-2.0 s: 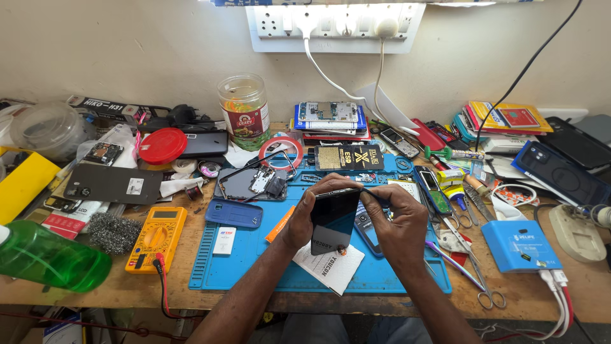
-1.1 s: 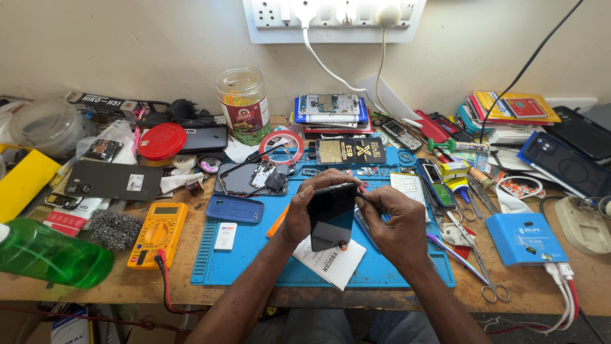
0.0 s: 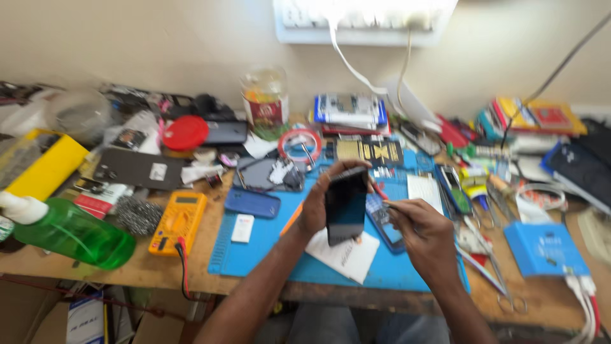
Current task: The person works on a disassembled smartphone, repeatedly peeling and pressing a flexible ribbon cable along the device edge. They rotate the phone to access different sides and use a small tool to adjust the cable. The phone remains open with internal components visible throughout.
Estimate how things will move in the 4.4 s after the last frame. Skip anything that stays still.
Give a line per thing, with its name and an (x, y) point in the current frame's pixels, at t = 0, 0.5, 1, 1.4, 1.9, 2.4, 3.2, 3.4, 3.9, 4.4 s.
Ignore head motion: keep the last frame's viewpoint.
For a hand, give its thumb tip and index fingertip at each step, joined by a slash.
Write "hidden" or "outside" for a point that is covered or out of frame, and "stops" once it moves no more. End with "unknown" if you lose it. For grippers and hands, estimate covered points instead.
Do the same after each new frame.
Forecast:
small thin metal pry tool: (388, 204) (364, 180) hidden hidden hidden hidden hidden hidden hidden hidden
left hand: (321, 176)/(369, 165) (329, 185)/(365, 162) (331, 183)/(369, 164) (331, 186)/(370, 166) (332, 184)/(370, 165) (333, 184)/(371, 165) (334, 183)/(373, 164) stops
right hand: (390, 213)/(387, 202) (373, 182)/(371, 170) (374, 177)/(366, 168) (376, 176)/(367, 168) (378, 174)/(367, 168) (378, 175)/(366, 168) (365, 185)/(360, 181) (364, 185)/(357, 176) (372, 177)/(362, 174) (368, 180)/(360, 173)

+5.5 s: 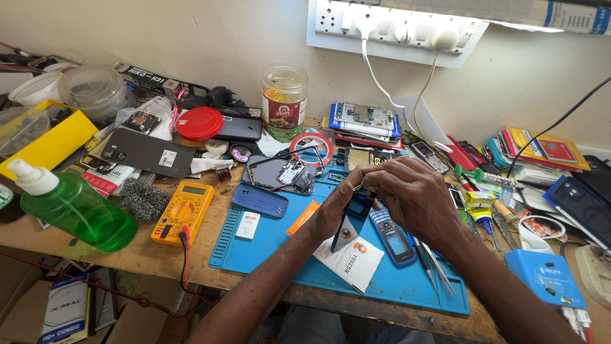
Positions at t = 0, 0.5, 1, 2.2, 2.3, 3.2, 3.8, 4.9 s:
black disassembled smartphone: (352, 212) (354, 211) (354, 211) (366, 226) (366, 227) (361, 225) (349, 230) (354, 223)
small thin metal pry tool: hidden hidden hidden (387, 213) (386, 224) (370, 253) (359, 254) (365, 242)
left hand: (346, 186)/(382, 171) (346, 185)/(383, 173) (342, 176)/(384, 168) (374, 194)/(371, 183) (374, 198)/(370, 192) (366, 185)/(368, 192) (345, 183)/(355, 191) (351, 200)/(367, 194)
right hand: (374, 189)/(368, 179) (373, 190)/(365, 180) (382, 191)/(366, 186) (389, 224)/(393, 211) (386, 233)/(391, 219) (368, 257)/(371, 251) (357, 259)/(362, 254) (362, 250)/(367, 246)

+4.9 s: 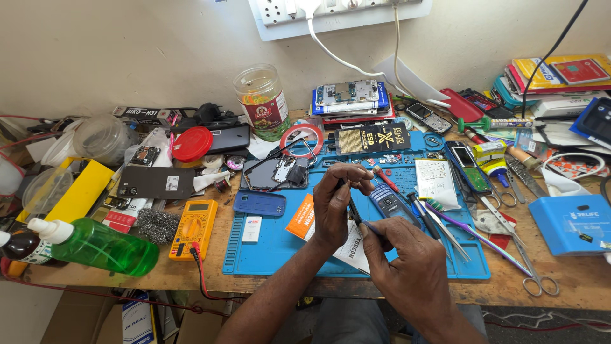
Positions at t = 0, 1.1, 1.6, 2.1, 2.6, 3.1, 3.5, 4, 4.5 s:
black disassembled smartphone: (352, 208) (385, 206) (384, 210) (371, 199) (352, 212) (354, 204) stops
small thin metal pry tool: (367, 225) (411, 201) (413, 207) hidden hidden hidden hidden hidden hidden
left hand: (345, 186)/(362, 176) (410, 225)/(390, 164) (413, 231)/(394, 172) (384, 230)/(385, 163) (348, 192)/(386, 165) (343, 163)/(382, 177) (340, 163)/(377, 176) stops
right hand: (365, 233)/(369, 228) (412, 207)/(415, 202) (411, 215)/(415, 209) (405, 211)/(405, 168) (373, 171)/(366, 167) (364, 167)/(358, 161) (359, 165)/(358, 161) (365, 164)/(358, 158) (361, 166)/(352, 162)

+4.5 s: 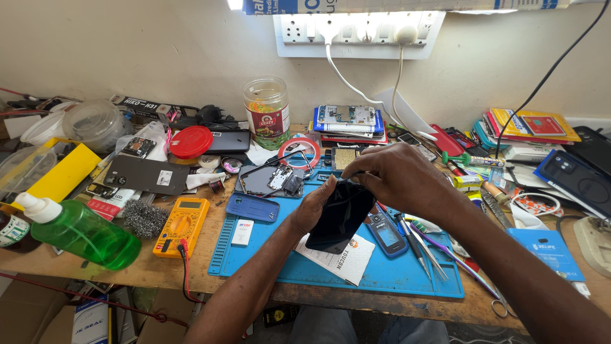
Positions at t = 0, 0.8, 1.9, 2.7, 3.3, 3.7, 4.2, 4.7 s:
small thin metal pry tool: hidden (351, 179) (361, 179) (375, 184) (379, 186) (381, 188) (383, 187) (378, 188)
right hand: (355, 180)/(346, 176) (363, 181)/(354, 176) (360, 187)/(362, 183) (374, 191)/(372, 188) (379, 194)/(377, 190) (383, 196)/(373, 186) (380, 193)/(377, 185) (377, 193)/(377, 186)

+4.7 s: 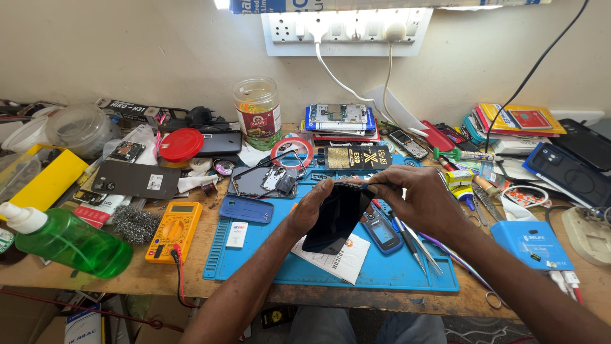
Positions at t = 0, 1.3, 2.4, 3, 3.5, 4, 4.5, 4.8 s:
small thin metal pry tool: (372, 186) hidden hidden (373, 197) (369, 203) (368, 203) hidden hidden
left hand: (329, 179)/(366, 189) (334, 196)/(374, 190) (356, 226)/(383, 193) (344, 226)/(375, 186) stops
right hand: (372, 191)/(371, 184) (372, 202)/(366, 190) (382, 203)/(379, 196) (384, 202)/(381, 194) (378, 209)/(375, 204) (377, 211)/(376, 205) (380, 214)/(376, 207) (381, 203)/(375, 196)

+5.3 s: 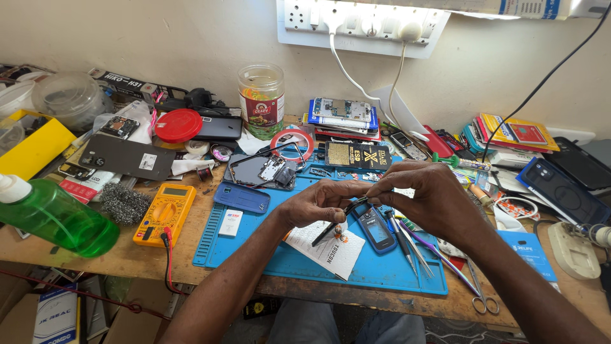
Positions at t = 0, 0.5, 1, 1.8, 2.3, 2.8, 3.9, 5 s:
left hand: (342, 221)/(372, 191) (342, 219)/(373, 189) (344, 218)/(375, 195) (349, 218)/(379, 197) (353, 210)/(380, 193) (344, 207)/(374, 194) (344, 208)/(373, 194) (339, 204)/(368, 191)
right hand: (373, 204)/(368, 196) (375, 204)/(370, 194) (381, 204)/(375, 200) (384, 215)/(377, 210) (386, 209)/(382, 201) (381, 211)/(382, 207) (384, 205)/(384, 196) (381, 204)/(381, 195)

